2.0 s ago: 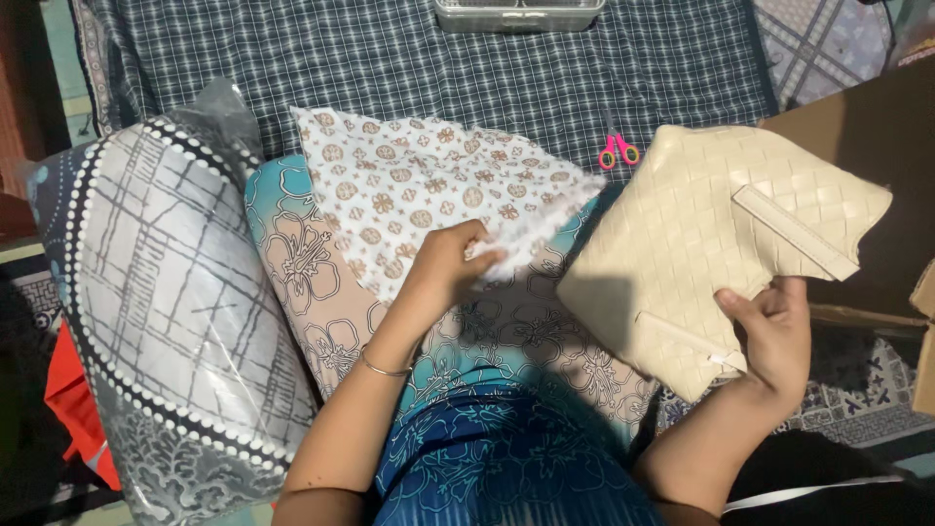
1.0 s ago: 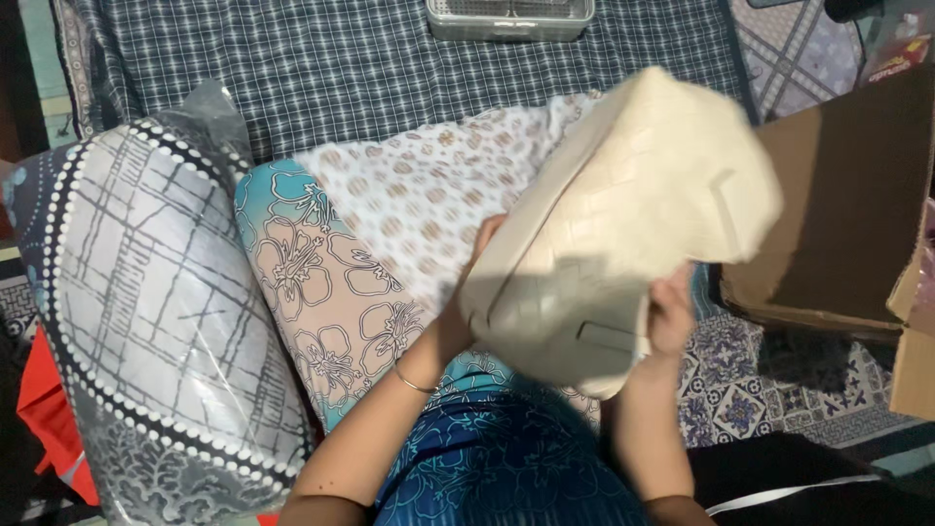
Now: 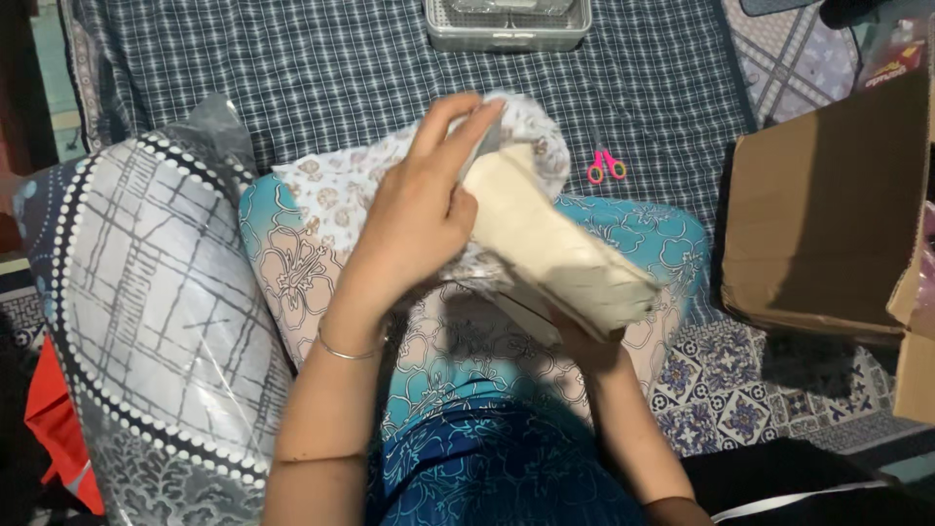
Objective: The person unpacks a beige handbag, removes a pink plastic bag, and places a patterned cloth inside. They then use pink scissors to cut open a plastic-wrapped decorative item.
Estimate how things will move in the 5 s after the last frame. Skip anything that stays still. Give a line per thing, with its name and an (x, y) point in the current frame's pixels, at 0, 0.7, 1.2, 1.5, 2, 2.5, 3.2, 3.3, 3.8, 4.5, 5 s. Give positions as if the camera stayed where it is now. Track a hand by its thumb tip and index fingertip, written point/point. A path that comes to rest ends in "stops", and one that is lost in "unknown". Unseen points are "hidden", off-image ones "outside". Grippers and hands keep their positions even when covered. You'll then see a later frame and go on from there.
beige woven handbag: (555, 245) (648, 178) hidden hidden hidden hidden hidden hidden hidden hidden hidden
white patterned cloth dust bag: (373, 183) (518, 123) (520, 128) (472, 143) (571, 168) (662, 164) (717, 84) (722, 69) outside (690, 1) (728, 13)
stack of clear plastic containers: (508, 20) (508, 20) (508, 20) (508, 20) (508, 20) (508, 20) (508, 20) (508, 20) (508, 20) outside outside
left hand: (455, 199)/(497, 114) (515, 297)/(541, 232) (594, 322)/(647, 277) (623, 254)/(638, 243) (468, 207)/(402, 148) (563, 273)/(555, 229) (500, 209)/(508, 187) (499, 203)/(508, 188) (400, 17)/(376, 2) (473, 7)/outside (524, 17)/outside
right hand: (563, 296)/(584, 259) (575, 231)/(617, 196) (552, 240)/(581, 199) (550, 246)/(571, 206) (550, 275)/(562, 237) (623, 205)/(634, 175) (704, 57)/(709, 30) (711, 47)/(714, 21) outside outside outside

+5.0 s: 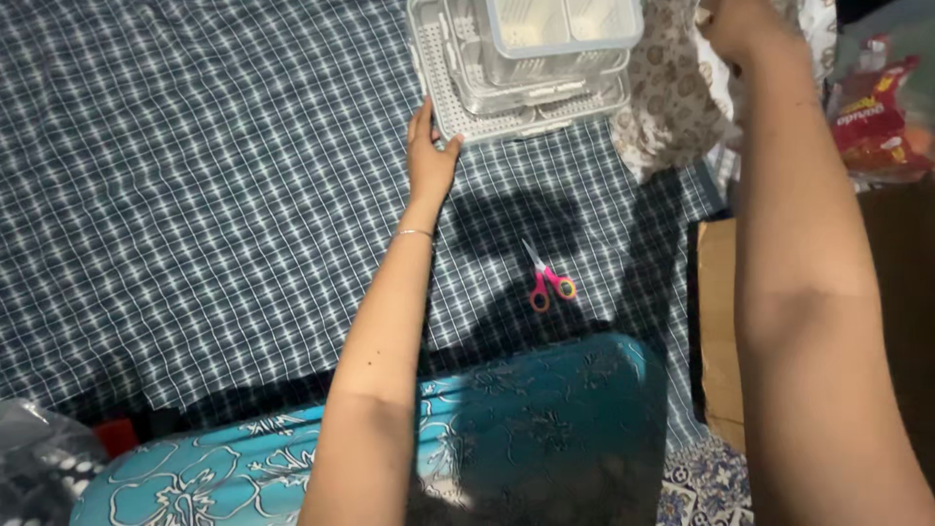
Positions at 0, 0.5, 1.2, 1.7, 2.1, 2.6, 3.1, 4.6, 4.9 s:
white patterned cloth dust bag: (684, 88) (638, 134) stops
pink scissors: (546, 279) (546, 279) hidden hidden (501, 325) (503, 300) (501, 323) (397, 457) (397, 475)
plastic-wrapped grey patterned fabric roll: (44, 468) (44, 468) (161, 501) (200, 457) (172, 456) (63, 360) (61, 225) (285, 234) (285, 241)
stack of clear plastic containers: (529, 58) (504, 104) stops
left hand: (461, 140)/(429, 99) (437, 196)/(414, 168) outside outside outside outside outside outside outside

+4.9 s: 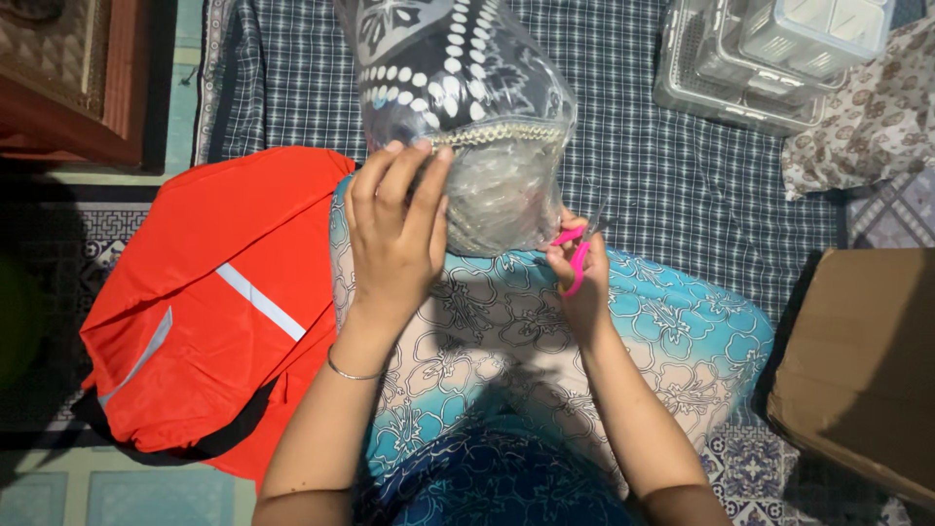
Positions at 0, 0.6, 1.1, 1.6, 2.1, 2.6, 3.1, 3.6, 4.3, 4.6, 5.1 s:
pink scissors: (579, 248) (572, 267) (551, 276) (546, 279) (561, 197) (540, 162) (559, 197) (552, 182) (556, 170) (552, 175) (556, 187)
plastic-wrapped grey patterned fabric roll: (467, 110) (463, 118) (456, 103) (423, 110) (404, 98) (386, 89) (387, 99) (391, 90) stops
left hand: (441, 197)/(447, 155) (430, 210)/(452, 155) (516, 196)/(519, 140) (475, 175)/(468, 152) (452, 165)/(443, 156) (475, 166)/(443, 144) (471, 155)/(435, 138) (482, 166)/(449, 147) (478, 176)/(461, 138) (473, 180)/(457, 136) (476, 185)/(461, 138)
right hand: (549, 254)/(565, 227) (555, 261)/(559, 244) (516, 290)/(533, 251) (509, 292)/(524, 247) (511, 208)/(535, 177) (504, 182)/(514, 153) (525, 238)/(522, 195) (556, 233)/(527, 201) (565, 218)/(523, 173) (553, 220)/(517, 176) (554, 225)/(545, 202)

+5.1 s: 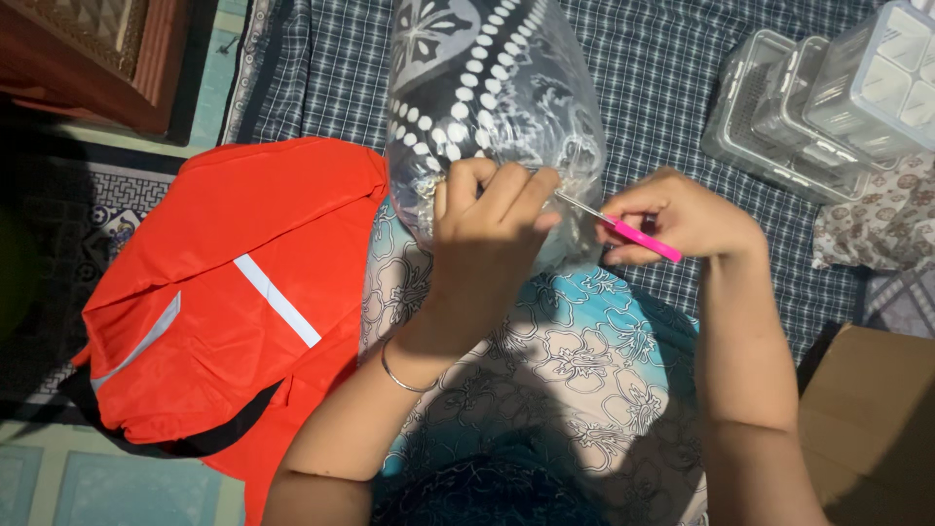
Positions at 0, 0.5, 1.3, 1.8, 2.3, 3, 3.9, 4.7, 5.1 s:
pink scissors: (619, 228) (651, 152) (609, 140) (605, 284) (581, 260) (581, 250) (608, 242) (636, 254) (630, 288)
plastic-wrapped grey patterned fabric roll: (494, 114) (509, 116) (490, 115) (501, 120) (497, 120) (473, 109) (481, 112) (498, 121) (499, 117)
left hand: (557, 221)/(556, 173) (554, 222)/(564, 200) (546, 222)/(552, 190) (522, 220)/(537, 208) (508, 202)/(524, 187) (494, 192)/(471, 156) (506, 191)/(479, 161) (528, 219)/(515, 186) (517, 214)/(490, 178)
right hand: (612, 266)/(604, 241) (601, 201)/(632, 109) (552, 181)/(590, 124) (588, 309)/(589, 255) (580, 310)/(562, 276) (572, 291)/(561, 260) (588, 270)/(604, 226) (614, 296)/(615, 252) (625, 333)/(615, 295)

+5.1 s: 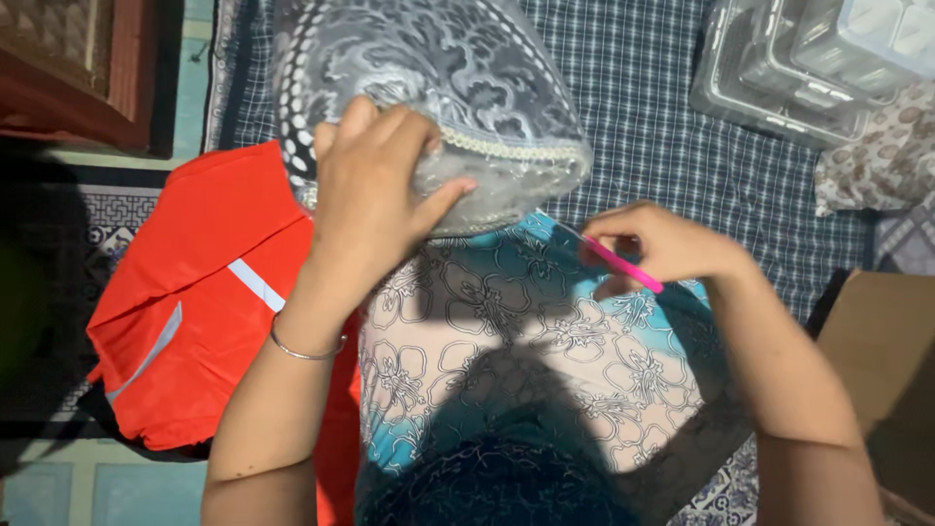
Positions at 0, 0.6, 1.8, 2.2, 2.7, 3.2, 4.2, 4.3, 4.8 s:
pink scissors: (602, 253) (624, 292) (571, 281) (541, 297) (585, 278) (566, 281) (565, 274) (573, 277) (568, 284)
plastic-wrapped grey patterned fabric roll: (431, 95) (480, 112) (493, 144) (441, 182) (448, 191) (447, 176) (471, 142) (474, 143) (478, 148)
left hand: (467, 190)/(432, 157) (548, 214)/(530, 168) (525, 230)/(528, 185) (492, 227)/(455, 235) (496, 218)/(462, 234) (492, 234)/(480, 249) (508, 246)/(487, 203) (508, 249)/(485, 204) (507, 256)/(489, 218)
right hand: (601, 299)/(588, 262) (600, 332)/(596, 291) (553, 327)/(557, 301) (529, 339)/(533, 305) (578, 333)/(567, 297) (545, 323)/(560, 287) (559, 317)/(583, 300) (564, 319)/(578, 303) (557, 326)/(566, 305)

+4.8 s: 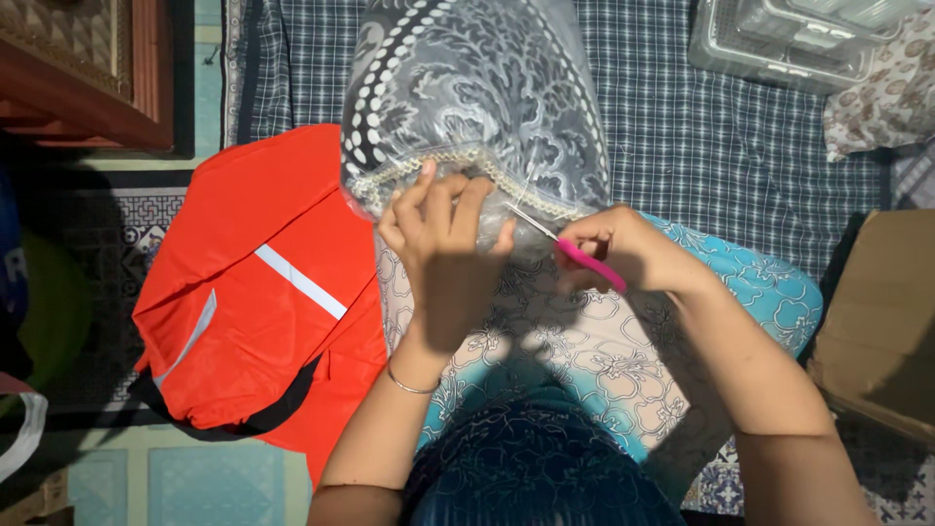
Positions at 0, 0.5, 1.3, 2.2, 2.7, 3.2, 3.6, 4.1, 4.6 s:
pink scissors: (570, 250) (568, 247) (559, 189) (556, 183) (560, 272) (546, 288) (545, 284) (567, 285) (559, 187)
plastic-wrapped grey patterned fabric roll: (473, 114) (475, 113) (461, 113) (472, 121) (475, 131) (499, 131) (508, 130) (513, 131) (497, 131)
left hand: (508, 224)/(487, 186) (512, 223)/(489, 177) (507, 207)/(483, 185) (498, 214)/(479, 211) (485, 237)/(465, 229) (478, 244)/(467, 232) (482, 253)/(459, 250) (484, 240)/(478, 227) (476, 239)/(480, 236)
right hand: (560, 292)/(568, 272) (559, 288)/(575, 269) (518, 209)/(563, 149) (510, 197)/(572, 134) (542, 327)/(538, 279) (538, 330)/(529, 310) (537, 330)/(529, 312) (561, 327)/(549, 313) (510, 211)/(566, 149)

